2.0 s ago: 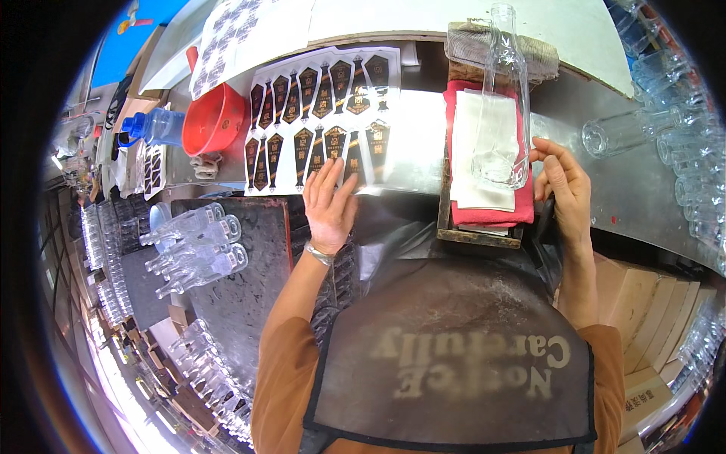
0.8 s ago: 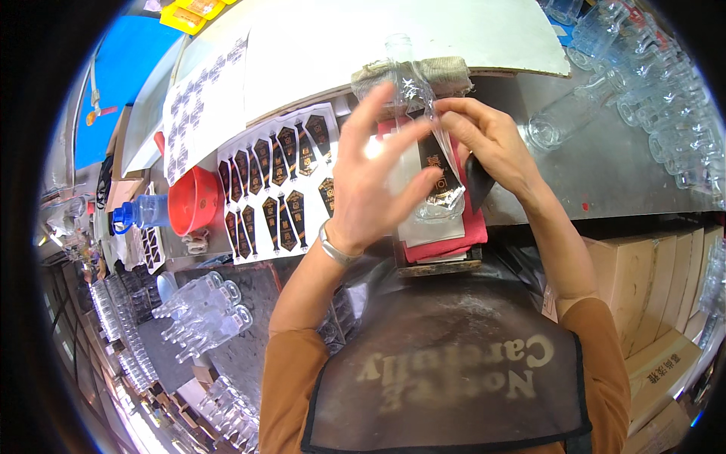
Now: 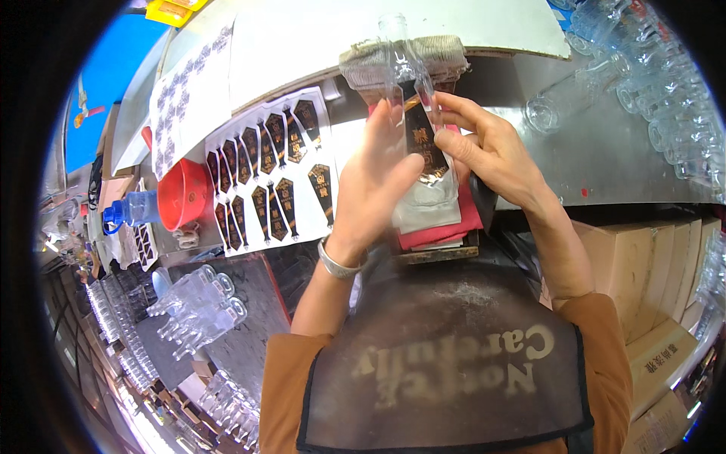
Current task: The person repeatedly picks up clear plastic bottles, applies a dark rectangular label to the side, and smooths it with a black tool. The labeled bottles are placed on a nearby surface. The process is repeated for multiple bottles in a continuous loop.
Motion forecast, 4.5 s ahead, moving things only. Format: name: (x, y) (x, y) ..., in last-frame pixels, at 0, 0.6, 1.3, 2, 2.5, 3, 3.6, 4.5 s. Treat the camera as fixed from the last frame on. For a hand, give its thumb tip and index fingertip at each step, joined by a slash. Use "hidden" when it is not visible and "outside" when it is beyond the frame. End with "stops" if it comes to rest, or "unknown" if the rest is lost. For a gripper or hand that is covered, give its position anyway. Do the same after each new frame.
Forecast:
black scraper card: (482, 202) (480, 222) (481, 220) (461, 156) (470, 153) (460, 85) (422, 48) (478, 80)
left hand: (420, 163)/(382, 104) (410, 164)/(382, 103) (408, 164)/(379, 101) (412, 138)/(400, 88) (413, 136)/(399, 86) (414, 135)/(389, 79) (422, 136)/(360, 70) (413, 67)/(395, 108)
right hand: (436, 138)/(435, 99) (437, 162)/(440, 116) (440, 161)/(442, 118) (414, 78)/(423, 98) (435, 66)/(428, 99) (469, 76)/(459, 54) (425, 37)/(410, 13) (491, 65)/(485, 44)

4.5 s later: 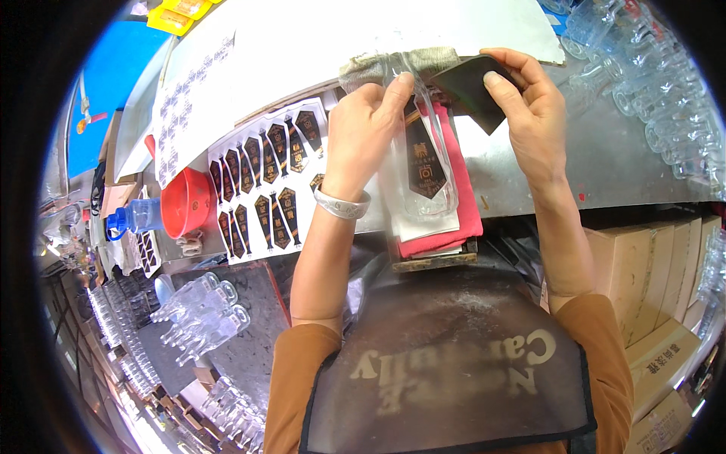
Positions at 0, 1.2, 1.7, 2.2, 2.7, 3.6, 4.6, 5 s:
black scraper card: (474, 89) (468, 144) (401, 95) (430, 69) (442, 157) (430, 50) (483, 148) (468, 158)
left hand: (411, 77)/(394, 117) (368, 92)/(408, 102) (376, 138)/(360, 112) (428, 217)/(365, 131) (420, 216)/(374, 134) (431, 216)/(382, 137) (434, 165)/(390, 97) (439, 169)/(398, 98)
right hand: (487, 74)/(481, 53) (449, 79)/(439, 103) (412, 78)/(384, 58) (428, 102)/(411, 81) (467, 169)/(451, 158) (431, 61)/(411, 32) (430, 75)/(428, 104) (403, 84)/(423, 118)

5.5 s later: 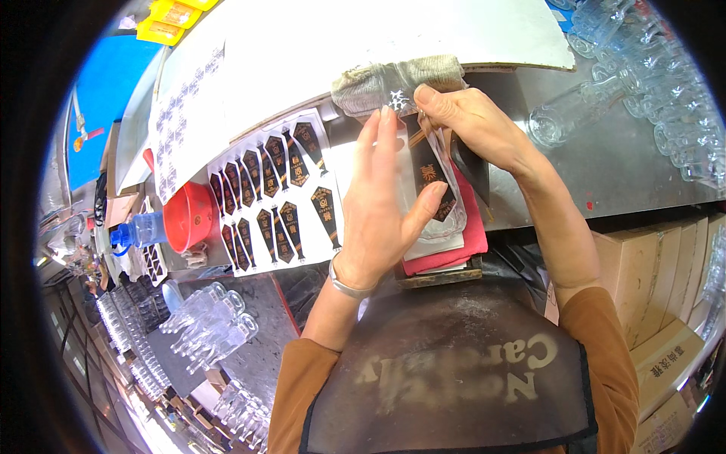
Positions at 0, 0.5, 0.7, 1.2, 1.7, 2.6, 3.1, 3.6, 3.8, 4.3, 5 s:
clear bottle: (423, 154) (424, 154) (424, 152) (423, 157) (424, 153) (421, 143) (442, 139) (439, 137) (441, 135) (448, 141) (445, 135)
black scraper card: (472, 170) (474, 175) (473, 175) (439, 117) (449, 97) (502, 256) (512, 245) (510, 259) (509, 260) (506, 261) (508, 266)
dark tie-shaped label: (431, 175) (431, 174) (431, 171) (430, 170) (431, 168) (425, 162) (441, 155) stops
left hand: (439, 186)/(389, 114) (438, 183)/(388, 110) (437, 182)/(387, 106) (440, 219)/(362, 142) (446, 237)/(384, 157) (424, 220)/(368, 151) (205, 170)/(175, 168) (184, 204)/(178, 207) (201, 195)/(199, 199) (181, 145)/(166, 142) (198, 210)/(203, 214)
right hand: (409, 99)/(420, 135) (411, 113)/(420, 138) (413, 110)/(417, 133) (453, 115)/(426, 83) (458, 128)/(440, 104) (471, 202)/(470, 167) (495, 197)/(487, 169) (489, 218)/(479, 177) (489, 218)/(479, 177) (493, 223)/(482, 181) (489, 224)/(483, 179)

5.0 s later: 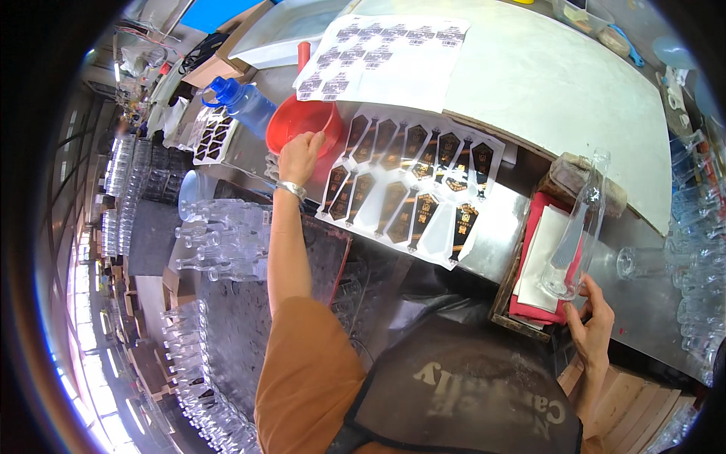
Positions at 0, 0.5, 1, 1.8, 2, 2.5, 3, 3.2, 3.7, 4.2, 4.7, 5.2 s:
black scraper card: (566, 343) (565, 341) hidden hidden hidden (569, 330) (571, 302) (568, 300) (570, 301) (570, 302) (599, 258) (627, 212)
dark tie-shaped label: (568, 244) (567, 244) (565, 246) (579, 215) hidden hidden hidden hidden hidden hidden hidden hidden
transparent barcode label: (309, 86) (309, 86) (317, 83) (591, 254) (580, 244) (575, 247) (574, 247) (573, 244) (577, 243) (578, 244) (583, 250) (583, 248)
left hand: (321, 133)/(316, 140) (316, 117)/(312, 110) (307, 91)/(307, 91) (567, 273)/(577, 264) (569, 274)/(586, 256) (563, 254)/(583, 223) (562, 251)/(583, 224) (563, 249)/(581, 221) (563, 255)/(583, 220) (562, 258)/(583, 221) (562, 258)/(582, 221) (551, 285)/(566, 210)
right hand: (568, 307)/(584, 274) (568, 306)/(584, 272) (559, 301)/(584, 264) (554, 293)/(581, 257) (553, 293)/(581, 257) (570, 291)/(587, 254) (575, 249)/(581, 225) (574, 247)/(581, 224) (577, 248)/(578, 225) (574, 252)/(578, 225) (614, 252)/(608, 237) (617, 222)/(621, 199)

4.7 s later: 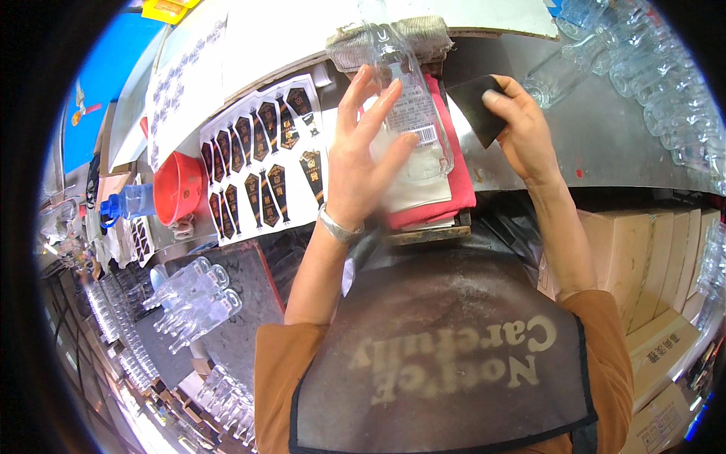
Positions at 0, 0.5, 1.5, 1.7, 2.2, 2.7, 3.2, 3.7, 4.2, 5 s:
clear bottle: (410, 100) (406, 100) (410, 92) (410, 92) (400, 104) (350, 102) outside outside stops
clear bottle: (560, 72) (560, 72) (560, 72) (560, 72) (560, 72) (560, 72) (560, 72) (559, 73) (407, 101) (411, 105)
black scraper card: (476, 108) (439, 34) (414, 98) (420, 153) (439, 122) (494, 151) (623, 128) (606, 118) (454, 68) (473, 210)
transparent barcode label: (415, 115) (411, 113) (424, 127) (424, 127) (405, 119) (379, 138) outside outside hidden hidden
left hand: (412, 138)/(400, 85) (424, 173)/(371, 90) (374, 172)/(320, 101) (326, 87)/(289, 43) (388, 25)/(362, 4) (286, 28)/(271, 1) unknown
right hand: (488, 90)/(475, 80) (435, 54)/(418, 27) (432, 97)/(423, 79) (450, 149)/(436, 136) (462, 115)/(455, 99) (523, 151)/(511, 132) (633, 71)/(647, 42) (596, 42)/(600, 19) (400, 18)/(419, 5) (447, 163)/(450, 120)

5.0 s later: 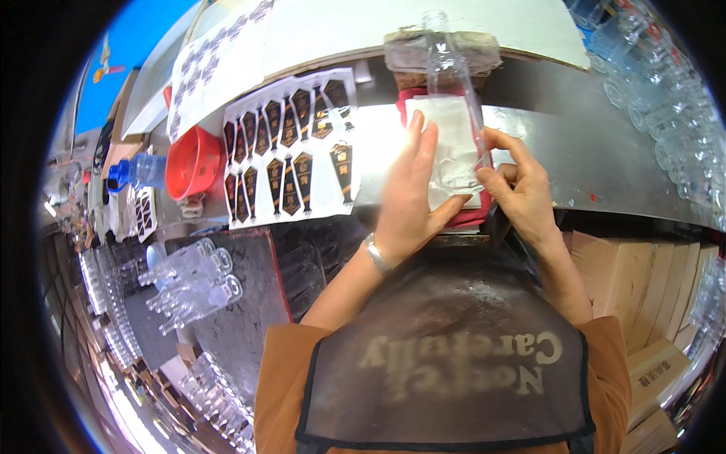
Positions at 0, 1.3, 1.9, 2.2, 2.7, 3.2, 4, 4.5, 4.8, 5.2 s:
clear bottle: (453, 113) (455, 90) (459, 108) (459, 111) (458, 110) (457, 110) (454, 113) stops
black scraper card: (499, 221) (474, 195) (509, 138) (508, 204) (505, 204) (504, 206) (506, 209) (535, 143) (481, 75) (460, 56)
dark tie-shaped label: (303, 174) (430, 141) (460, 129) (456, 139) (455, 139) (454, 138) (452, 128) (453, 130) (457, 136) (459, 134)
left hand: (464, 197)/(433, 123) (355, 215)/(406, 132) (464, 141)/(431, 71) (457, 121)/(462, 70) (455, 121)/(450, 64) (450, 120)/(440, 61) (448, 154)/(424, 106) (450, 156)/(424, 107) (454, 157)/(422, 108) (457, 154)/(422, 106)
right hand: (481, 173)/(487, 133) (449, 148)/(447, 133) (470, 77)/(480, 74) (471, 152)/(475, 102) (471, 158)/(473, 105) (473, 155)/(471, 110) (475, 146)/(472, 118) (546, 104)/(521, 107) (488, 77)/(474, 51) (467, 44)/(457, 22)

